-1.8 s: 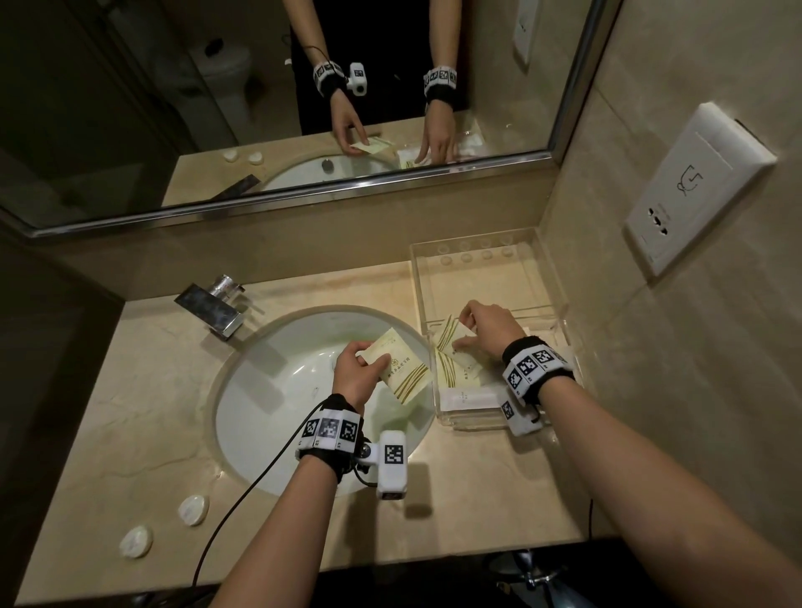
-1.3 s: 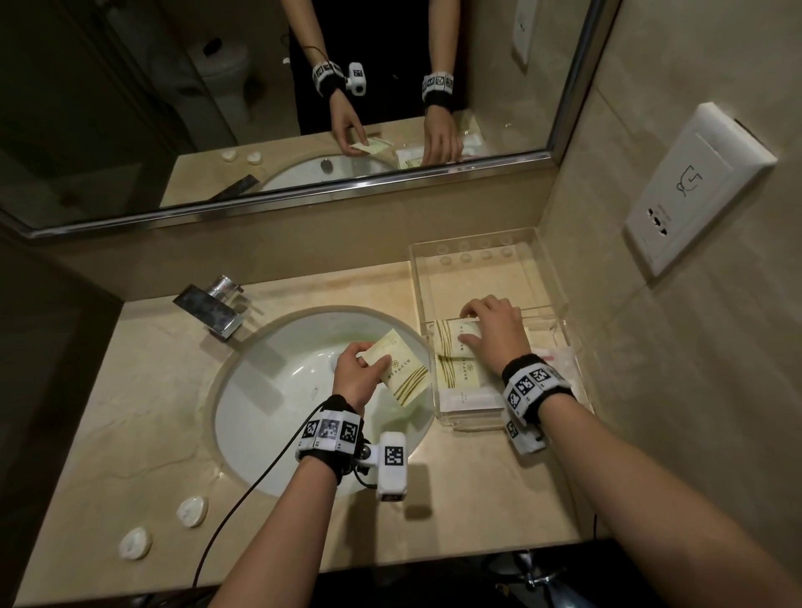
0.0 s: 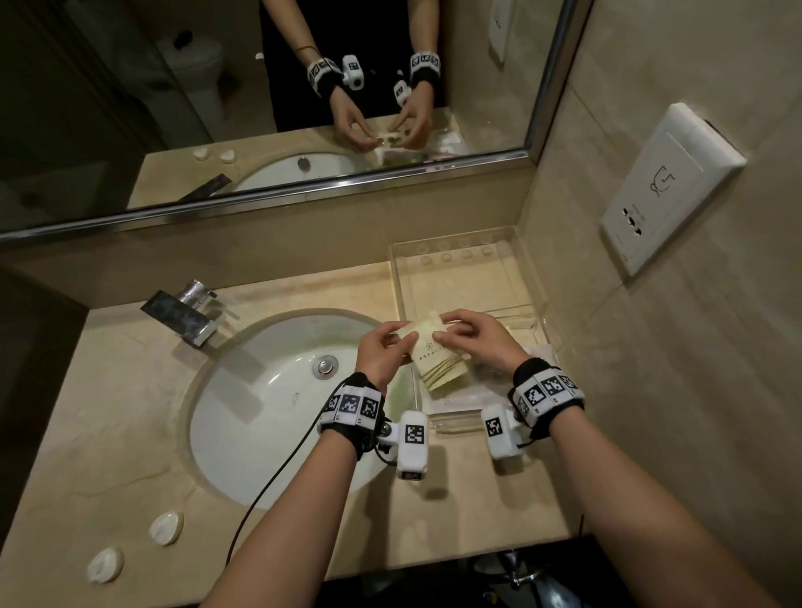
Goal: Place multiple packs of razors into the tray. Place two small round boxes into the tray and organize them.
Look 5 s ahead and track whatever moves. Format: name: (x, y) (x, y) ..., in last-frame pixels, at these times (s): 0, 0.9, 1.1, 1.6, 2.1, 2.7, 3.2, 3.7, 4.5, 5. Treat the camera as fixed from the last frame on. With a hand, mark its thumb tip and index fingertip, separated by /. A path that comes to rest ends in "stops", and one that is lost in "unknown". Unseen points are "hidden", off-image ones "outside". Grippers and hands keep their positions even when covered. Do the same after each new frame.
pale yellow striped packet: (432, 351) (466, 342) (466, 344) (470, 343) (489, 338) stops
small round white box: (104, 565) (104, 565) (104, 565) (104, 565) (104, 565) (104, 565) (104, 565) (104, 565) (115, 560) (149, 491)
small round white box: (165, 528) (165, 528) (165, 528) (165, 528) (165, 528) (165, 528) (165, 528) (165, 528) (159, 528) (170, 468)
clear packet with red stripe: hidden (490, 352) (490, 357) (485, 366) (493, 363) (491, 363) (483, 367) (505, 368) stops
left hand: (414, 337)/(411, 328) (455, 365)/(461, 339) (453, 363)/(460, 339) (451, 360)/(458, 339) (457, 367)/(481, 358) (432, 367)/(456, 344) (433, 364)/(452, 343) (334, 361)/(343, 354) (120, 574)/(89, 557) (146, 508)/(128, 487)
right hand: (436, 336)/(436, 324) (474, 359)/(482, 343) (474, 366)/(482, 352) (482, 367)/(488, 359) (486, 369)/(490, 352) (488, 365)/(490, 348) (478, 358)/(477, 349) (370, 344)/(370, 340) (163, 558)/(146, 526) (165, 497)/(157, 468)

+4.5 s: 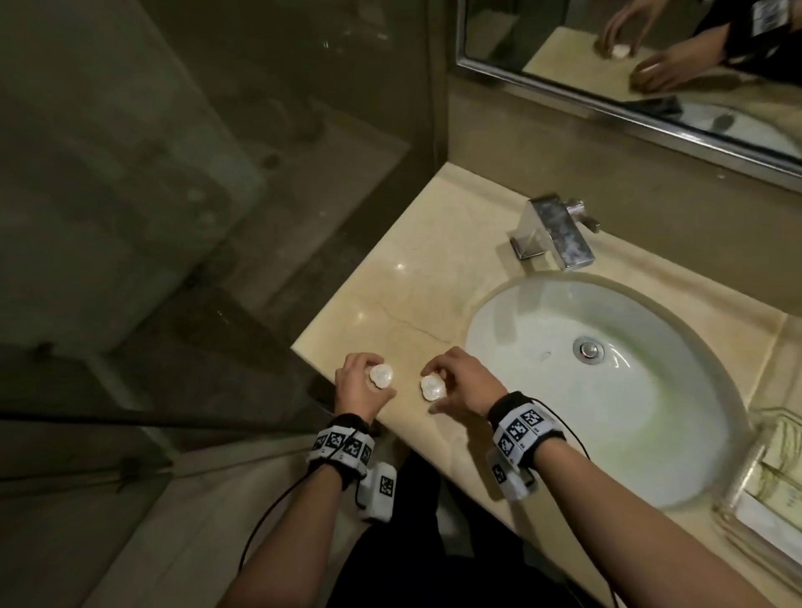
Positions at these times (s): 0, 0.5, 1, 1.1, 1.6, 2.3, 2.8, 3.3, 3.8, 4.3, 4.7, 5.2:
small round white box: (381, 375) (438, 353) (722, 405) (776, 431) outside outside outside outside outside outside stops
small round white box: (432, 387) (480, 359) (798, 445) outside outside outside hidden hidden hidden outside outside outside
left hand: (395, 396)/(383, 367) (445, 372)/(444, 346) (735, 435)/(755, 403) (791, 463)/outside outside outside outside outside outside outside outside outside
right hand: (432, 416)/(427, 379) (472, 381)/(477, 353) (773, 460)/outside outside outside outside outside outside outside outside outside outside

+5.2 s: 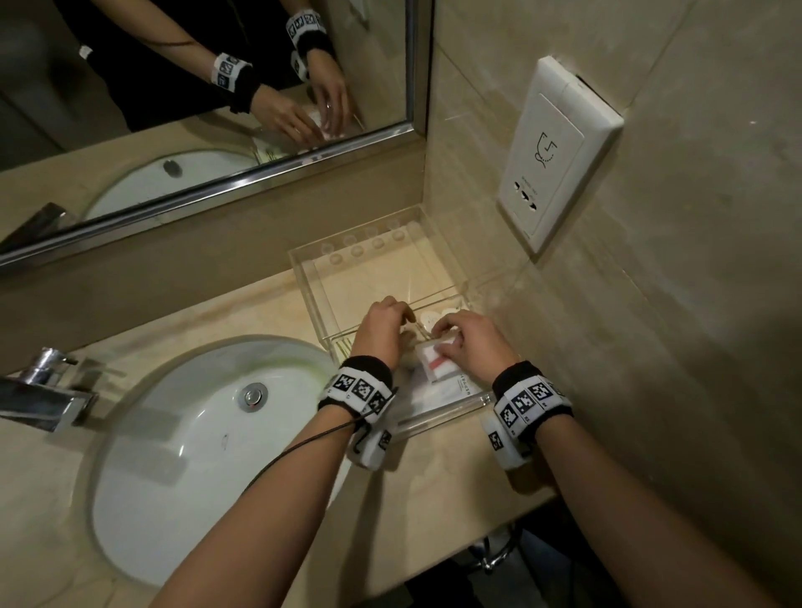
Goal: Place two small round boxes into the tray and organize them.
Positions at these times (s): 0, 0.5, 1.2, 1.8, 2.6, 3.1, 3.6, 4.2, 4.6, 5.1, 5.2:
clear packet with red stripe: (437, 360) (438, 359) (429, 366) (433, 366) (444, 360) (444, 360) (423, 369) (437, 363) (436, 366) stops
left hand: (408, 332)/(413, 321) (371, 367)/(386, 342) (400, 392)/(409, 369) (372, 372)/(385, 347) (366, 368)/(383, 343) (369, 371)/(382, 341) (375, 408)/(372, 386) (390, 422)/(389, 406) (394, 397)/(394, 375) (413, 391)/(417, 357) (411, 389)/(419, 355)
right hand: (437, 348)/(436, 333) (435, 364)/(441, 341) (431, 361)/(425, 349) (442, 351)/(435, 339) (384, 393)/(381, 384) (385, 394)/(387, 399) (416, 380)/(419, 353) (467, 390)/(474, 380) (454, 373)/(449, 346) (439, 370)/(444, 354) (435, 371)/(438, 341)

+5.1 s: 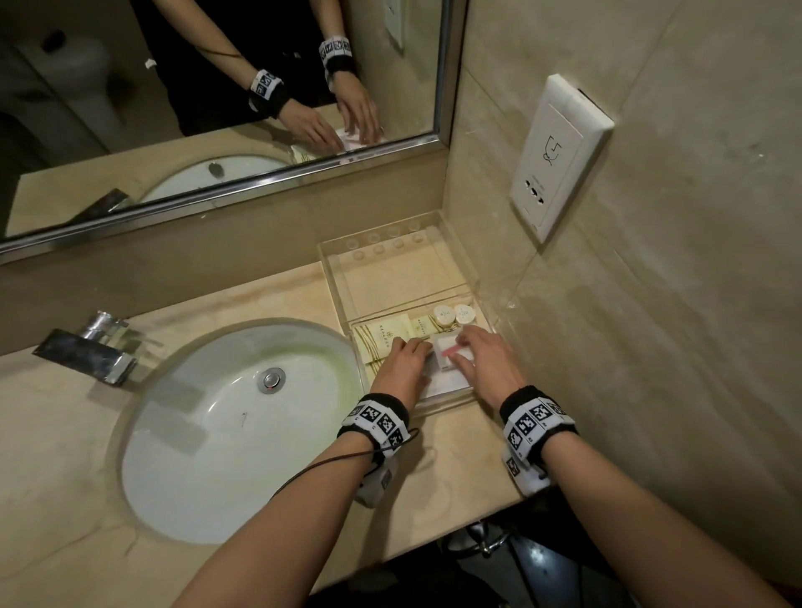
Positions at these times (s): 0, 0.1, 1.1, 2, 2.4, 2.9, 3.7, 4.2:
clear plastic drawer tray: (427, 355) (427, 355) (427, 355) (427, 355) (429, 357) (428, 344) (414, 310) (403, 290)
left hand: (425, 373)/(430, 344) (423, 372)/(432, 342) (396, 359)/(407, 331) (360, 379)/(345, 378) (372, 402)/(362, 378) (369, 386)/(359, 362) (364, 352)/(355, 342) (370, 350)/(376, 351)
right hand: (450, 355)/(455, 343) (447, 357)/(450, 331) (432, 338)/(432, 311) (482, 385)/(494, 396) (473, 382)/(476, 385) (469, 369)/(481, 368) (458, 322)/(461, 324) (454, 318)/(450, 320)

